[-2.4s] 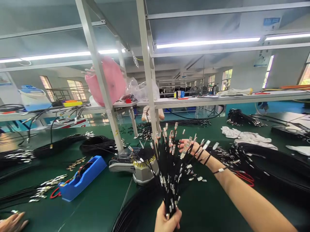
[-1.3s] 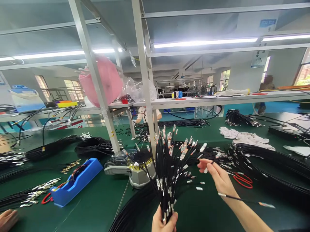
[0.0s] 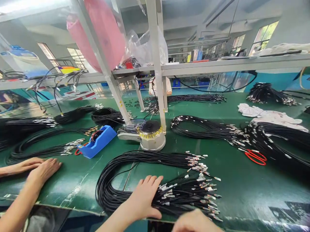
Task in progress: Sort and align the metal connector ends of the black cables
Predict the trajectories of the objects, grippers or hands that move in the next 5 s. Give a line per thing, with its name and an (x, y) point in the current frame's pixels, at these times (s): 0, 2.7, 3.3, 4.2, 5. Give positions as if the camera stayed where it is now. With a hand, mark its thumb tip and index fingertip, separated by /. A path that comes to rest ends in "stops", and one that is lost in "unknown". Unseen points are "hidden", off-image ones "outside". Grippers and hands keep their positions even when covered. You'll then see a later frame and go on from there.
bundle of black cables: (131, 161) (124, 161) stops
black cable with metal connector: hidden (175, 140) (180, 147) (171, 140) (174, 142)
piece of yellow tape: hidden hidden (162, 128) (165, 125) (175, 143)
left hand: (160, 219)/(164, 178) (173, 144)/(176, 142) (179, 149)/(179, 149) (172, 139)/(172, 141) (176, 142)/(175, 145)
right hand: outside (179, 162)/(178, 168) (161, 120)/(162, 125) (162, 120)/(166, 123) (175, 142)/(177, 147)

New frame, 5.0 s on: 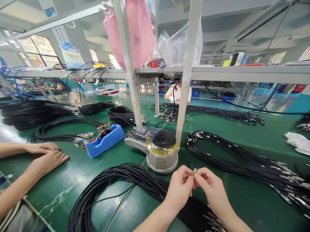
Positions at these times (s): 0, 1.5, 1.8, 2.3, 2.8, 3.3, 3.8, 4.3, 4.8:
black cable with metal connector: (194, 173) (194, 173) (195, 174) (200, 183) (193, 172) (205, 191) stops
black cable with metal connector: hidden hidden hidden hidden hidden hidden hidden (208, 192) (195, 172)
piece of yellow tape: (194, 173) (194, 173) (195, 174) (201, 182) (197, 167) (209, 193) stops
piece of yellow tape: hidden hidden hidden hidden hidden (176, 145) (209, 175) (212, 178) (204, 172)
left hand: (196, 174)/(194, 178) (197, 174)/(193, 178) (197, 175)/(196, 182) (205, 185)/(205, 198) (192, 181)/(195, 182) (208, 203)/(202, 194) (209, 208)/(206, 208) (206, 194)/(209, 196) (200, 180)/(196, 179)
right hand: (195, 174)/(196, 181) (197, 171)/(196, 177) (197, 172)/(196, 179) (200, 181)/(198, 186) (197, 166)/(198, 162) (174, 141)/(178, 147) (211, 182)/(210, 178) (214, 188)/(210, 179) (207, 170)/(205, 177)

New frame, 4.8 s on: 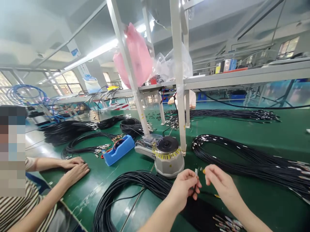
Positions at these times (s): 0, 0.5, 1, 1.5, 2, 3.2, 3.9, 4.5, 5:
black cable with metal connector: (196, 173) (203, 181) (199, 176) (201, 177) (200, 177) (197, 178) (200, 177) (200, 179) (202, 183)
piece of yellow tape: (204, 171) (206, 168) (203, 179) (201, 178) (201, 178) (197, 179) (200, 177) (201, 178) (203, 182)
left hand: (200, 180)/(198, 179) (203, 185)/(202, 184) (201, 181)/(199, 180) (202, 182)/(200, 181) (202, 181)/(200, 181) (197, 174)/(196, 184) (203, 181)/(197, 180) (199, 178)/(200, 183) (204, 182)/(205, 192)
right hand: (205, 169)/(205, 177) (202, 172)/(204, 170) (203, 177)/(206, 186) (202, 177)/(206, 187) (202, 176)/(206, 186) (199, 178)/(202, 189) (203, 175)/(204, 181) (202, 176)/(203, 183) (202, 180)/(203, 185)

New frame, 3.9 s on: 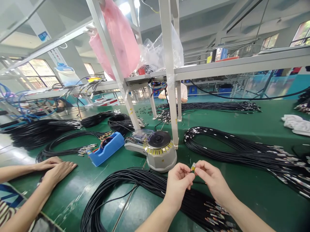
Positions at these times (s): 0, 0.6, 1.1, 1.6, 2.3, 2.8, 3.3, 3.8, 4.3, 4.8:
black cable with metal connector: (192, 169) (193, 170) (195, 175) (194, 174) (203, 183) stops
black cable with metal connector: hidden hidden hidden hidden hidden (191, 167) (193, 170) (182, 161) (183, 163) (177, 159)
piece of yellow tape: (193, 169) (193, 170) (196, 174) (197, 171) (207, 184) stops
left hand: (195, 173)/(190, 173) (192, 170)/(193, 175) (197, 174)/(197, 184) (193, 177)/(194, 180) (208, 190)/(210, 194) (193, 170)/(194, 173) (196, 173)/(194, 178) (184, 164)/(186, 167) (184, 169)/(180, 171) (179, 162)/(179, 162)
right hand: (195, 167)/(196, 173) (194, 168)/(195, 174) (195, 172)/(195, 177) (195, 173)/(194, 171) (204, 158)/(204, 159) (193, 170)/(190, 165) (192, 167)/(194, 173) (181, 146)/(179, 145) (171, 145)/(173, 147) (167, 142)/(172, 145)

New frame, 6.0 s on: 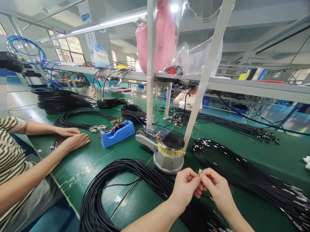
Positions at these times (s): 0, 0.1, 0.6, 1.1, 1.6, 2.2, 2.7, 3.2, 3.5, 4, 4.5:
black cable with metal connector: (200, 173) (200, 174) (199, 173) (197, 172) (203, 175) (205, 176) (210, 185) (234, 194) (234, 194) hidden hidden
piece of yellow tape: (199, 175) (199, 175) (199, 174) (199, 175) (203, 176) (205, 176) (211, 185) (241, 195) (241, 195) hidden hidden
left hand: (204, 175)/(199, 180) (204, 175)/(199, 181) (199, 170)/(195, 182) (194, 167)/(193, 178) (201, 177)/(196, 178) (202, 176)/(200, 182) (208, 190)/(209, 193) (211, 217)/(209, 214) (212, 216)/(211, 218) outside (205, 186)/(205, 188)
right hand: (200, 173)/(203, 183) (200, 173)/(204, 183) (198, 175)/(201, 185) (201, 175)/(202, 182) (202, 176)/(202, 180) (202, 175)/(203, 182) (207, 177)/(209, 186) (213, 174)/(209, 167) (213, 172)/(210, 169) (196, 164)/(194, 164) (181, 149)/(182, 154)

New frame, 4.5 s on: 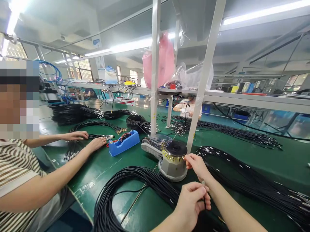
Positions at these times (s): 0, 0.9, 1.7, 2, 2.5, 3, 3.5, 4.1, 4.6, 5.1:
black cable with metal connector: (203, 185) (201, 186) (200, 186) (199, 187) (200, 189) (202, 191) (202, 190) (205, 195) (202, 195) (224, 205)
piece of yellow tape: (184, 158) (202, 188) (200, 189) (200, 190) (203, 193) (202, 190) (202, 191) (205, 194) (203, 193) (230, 206)
left hand: (206, 187)/(207, 190) (206, 190)/(205, 198) (203, 191)/(206, 199) (202, 189)/(200, 194) (199, 186)/(197, 193) (205, 193)/(199, 196) (203, 193)/(202, 200) (207, 198)/(206, 210) (210, 204)/(204, 204) (208, 207)/(209, 208)
right hand: (184, 155)/(185, 160) (203, 187)/(207, 199) (201, 188)/(202, 197) (200, 188)/(203, 201) (205, 188)/(201, 188) (203, 187)/(203, 194) (202, 188)/(204, 198) (206, 194)/(203, 196) (205, 192)/(199, 189) (224, 180)/(223, 183)

